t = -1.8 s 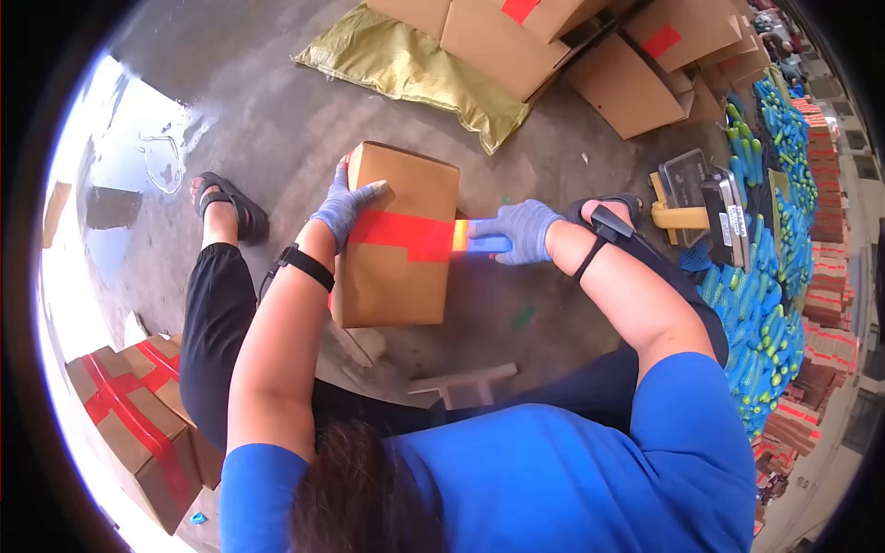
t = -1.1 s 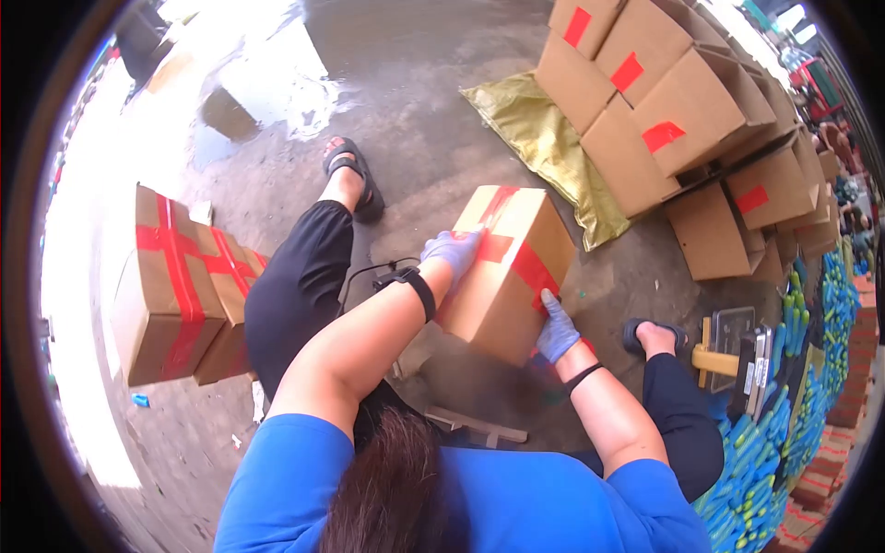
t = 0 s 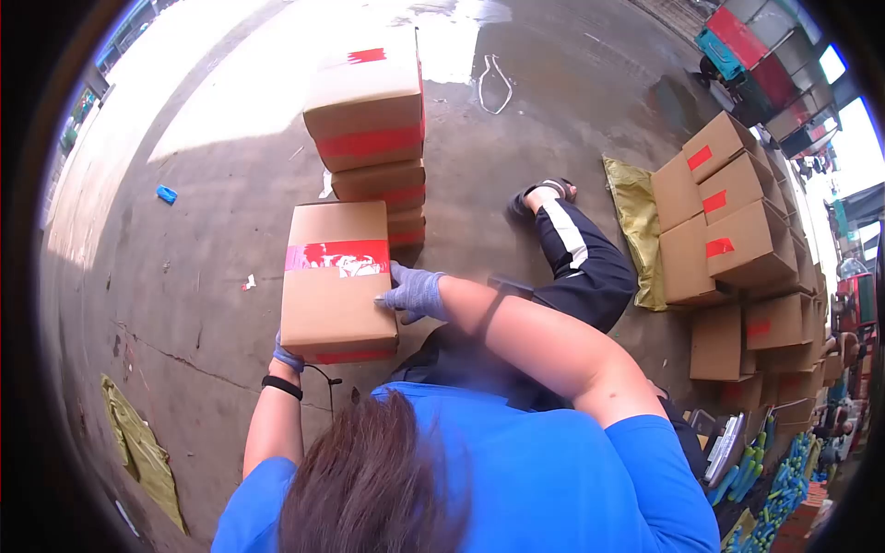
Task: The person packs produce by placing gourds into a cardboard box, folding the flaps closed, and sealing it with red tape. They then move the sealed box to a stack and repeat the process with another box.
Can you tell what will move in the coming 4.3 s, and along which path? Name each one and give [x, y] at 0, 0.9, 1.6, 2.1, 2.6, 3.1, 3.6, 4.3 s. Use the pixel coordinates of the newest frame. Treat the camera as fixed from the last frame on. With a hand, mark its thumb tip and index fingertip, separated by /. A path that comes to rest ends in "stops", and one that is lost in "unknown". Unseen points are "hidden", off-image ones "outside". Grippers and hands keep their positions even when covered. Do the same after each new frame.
cardboard box with red tape: [339, 281] hidden [369, 250] stops
cardboard box with red tape: [748, 246] [759, 251] [717, 246] [610, 272] [600, 276] [597, 277] [591, 280] [600, 289]
blue tape dispenser with red tape: hidden [631, 360] [631, 360] [631, 360] [631, 360] [631, 360] [631, 360] [610, 359]
left hand: [289, 314]/[302, 300] [637, 134]/[639, 136] [654, 228]/[669, 255] [569, 265]/[559, 256] [587, 263]/[579, 229] [593, 266]/[586, 252] [585, 285]/[601, 275] [596, 258]/[600, 236]
right hand: [371, 299]/[377, 276] [758, 250]/[774, 248] [695, 241]/[701, 251] [609, 256]/[616, 255] [617, 305]/[621, 316] [612, 305]/[616, 303] [611, 332]/[614, 328] [602, 378]/[605, 357]

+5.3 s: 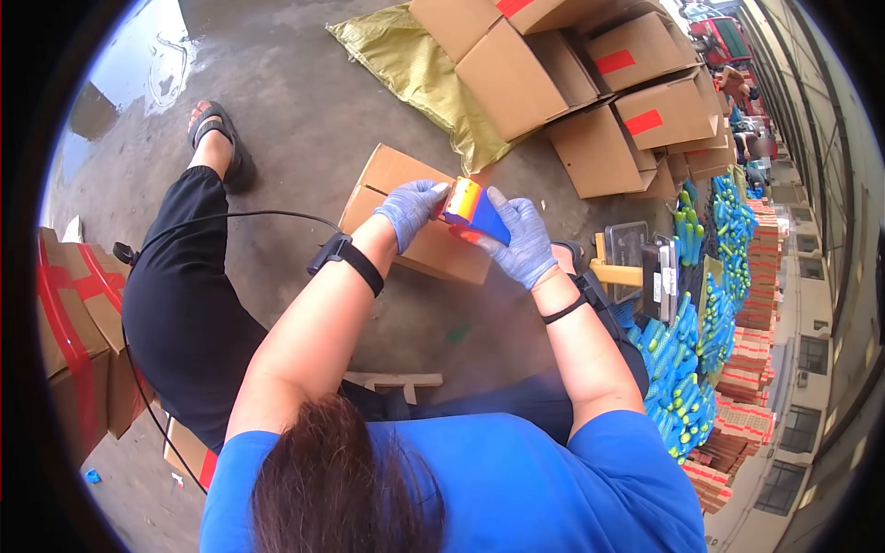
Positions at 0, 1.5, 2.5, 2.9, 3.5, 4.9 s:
cardboard box with red tape: [419, 216] [437, 222] [436, 218] [422, 241] [434, 246] [388, 237]
blue tape dispenser with red tape: [476, 212] [538, 237] [467, 325] [528, 290] [512, 289] [479, 259]
left hand: [447, 182]/[451, 202] [411, 199]/[412, 160] [455, 201]/[457, 163] [394, 228]/[367, 209] [406, 203]/[395, 216] [357, 176]/[350, 171]
right hand: [480, 237]/[486, 191] [523, 265]/[510, 225] [449, 342]/[433, 313] [503, 294]/[498, 265] [488, 311]/[487, 272] [483, 282]/[466, 258]

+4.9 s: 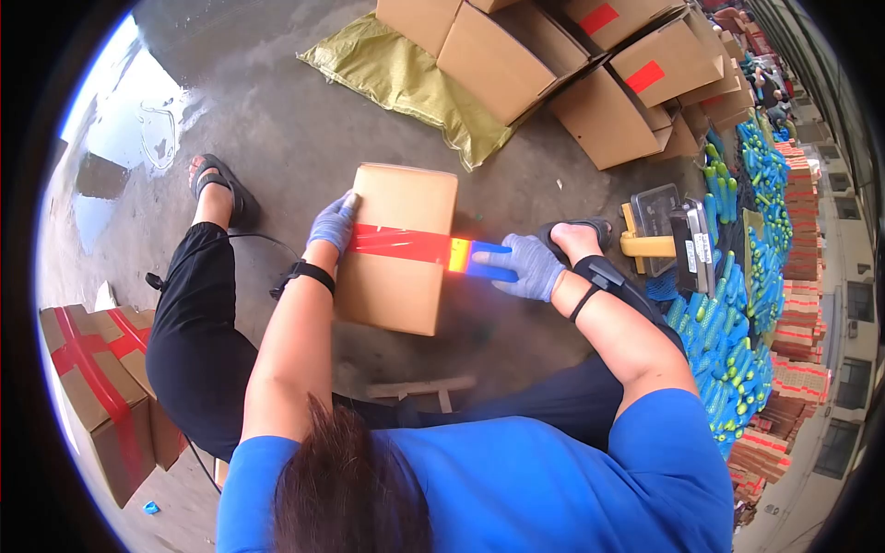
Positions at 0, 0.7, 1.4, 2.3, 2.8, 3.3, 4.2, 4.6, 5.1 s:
cardboard box with red tape: [396, 249] [334, 241] [394, 243] [376, 246] [365, 147] [218, 536] [228, 498] [215, 506] [215, 506]
blue tape dispenser with red tape: [481, 260] [410, 244] [430, 247] [484, 284] stops
left hand: [352, 195]/[347, 191] [286, 189]/[311, 210] [397, 203]/[354, 177] [318, 212]/[350, 230] [297, 115]/[237, 132] unknown
right hand: [495, 281]/[472, 260] [426, 261]/[402, 240] [456, 281]/[423, 244] [443, 281]/[440, 263] [499, 171]/[474, 119] outside [339, 545]/[304, 528] [484, 265]/[448, 232] [535, 125]/[544, 113]

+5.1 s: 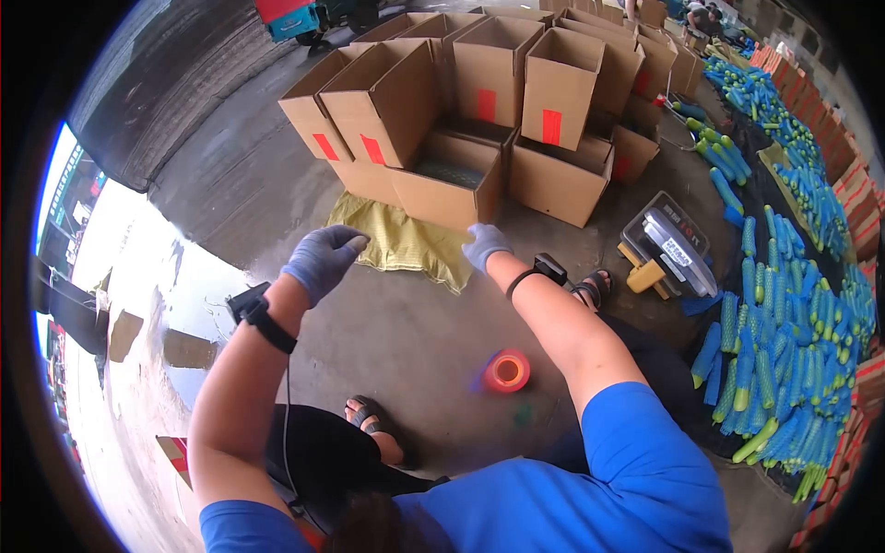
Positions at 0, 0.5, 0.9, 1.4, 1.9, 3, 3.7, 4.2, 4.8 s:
cardboard box with red tape: [449, 182] [440, 182] [451, 275] [450, 334] [453, 334] [454, 336] [442, 337] stops
blue tape dispenser with red tape: [503, 372] [503, 372] [503, 372] [503, 372] [503, 372] [502, 398] [459, 322] [453, 329] [448, 327]
left hand: [362, 243]/[362, 242] [385, 322]/[388, 322] [393, 285]/[373, 280] [396, 353]/[384, 342] [456, 352]/[445, 356] [424, 340]/[421, 323] [418, 334]/[419, 328] [417, 322]/[426, 325] [387, 348]/[389, 352]
right hand: [465, 246]/[472, 229] [452, 202]/[454, 199] [481, 317]/[483, 315] [504, 323]/[516, 317] [483, 365]/[485, 349] [505, 388]/[498, 377] [472, 323]/[452, 300] [469, 344]/[445, 317] [458, 336]/[447, 324]

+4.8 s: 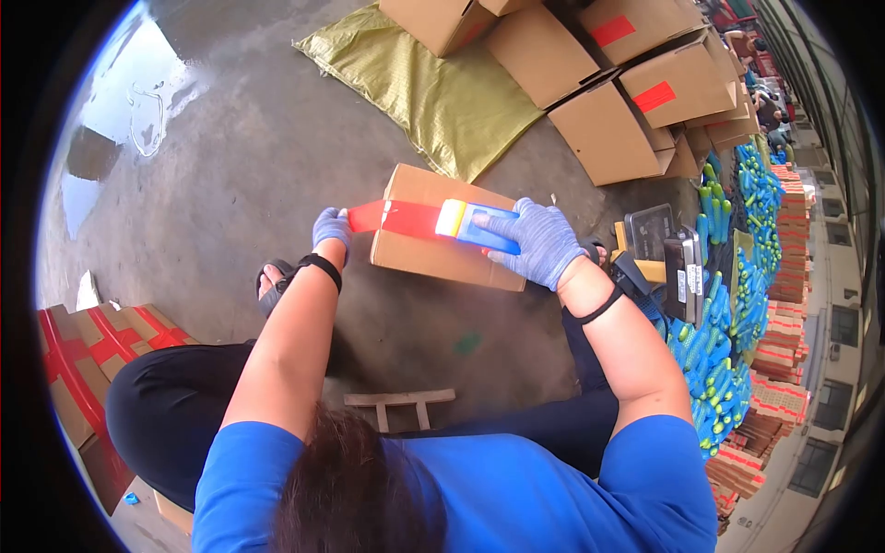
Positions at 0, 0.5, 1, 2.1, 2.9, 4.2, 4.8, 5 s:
cardboard box with red tape: [449, 229] [460, 230] [473, 237] [448, 239] [430, 231] [423, 244] [373, 217] [349, 207]
blue tape dispenser with red tape: [478, 227] [474, 224] [585, 268] [511, 264] [510, 270] [504, 264] [442, 235] [425, 236]
left hand: [345, 209]/[342, 215] [406, 183]/[410, 155] [427, 214]/[429, 169] [411, 200]/[392, 173] [379, 180]/[371, 188] [418, 185]/[413, 171] [374, 155]/[366, 151] [340, 144]/[342, 139]
right hand: [495, 247]/[485, 224] [497, 254]/[481, 217] [606, 292]/[588, 265] [527, 290]/[522, 262] [521, 300]/[515, 267] [520, 285]/[502, 264] [467, 273]/[448, 239] [442, 263]/[427, 236]

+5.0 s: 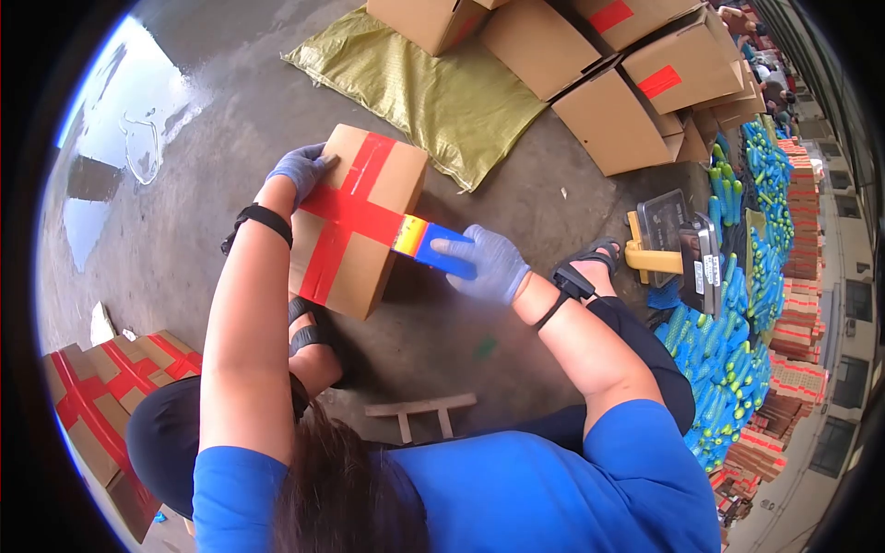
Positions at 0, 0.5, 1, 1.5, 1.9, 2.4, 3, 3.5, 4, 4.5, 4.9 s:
cardboard box with red tape: [354, 221] [336, 208] [333, 208] [345, 205] [386, 220] [186, 281] [146, 298] stops
cardboard box with red tape: outside outside outside outside outside outside outside outside [420, 160] [414, 190] [416, 199]
blue tape dispenser with red tape: [434, 246] [387, 222] [409, 236] [449, 289] [475, 277] stops
left hand: [339, 158]/[340, 152] [330, 152]/[300, 138] [330, 151]/[304, 134] [332, 145]/[304, 131] [355, 174]/[333, 201] [116, 191]/[97, 207] [369, 69]/[356, 74] [436, 71]/[430, 69] [375, 223]/[367, 216] [333, 207]/[322, 201] [436, 269]/[412, 245]
right hand: [454, 272]/[437, 247] [405, 251]/[386, 217] [424, 261]/[410, 233] [427, 290]/[419, 269] [401, 229]/[375, 232] [193, 285]/[185, 259] outside outside [368, 265]/[380, 267] [516, 220]/[524, 203] [458, 216]/[477, 226]

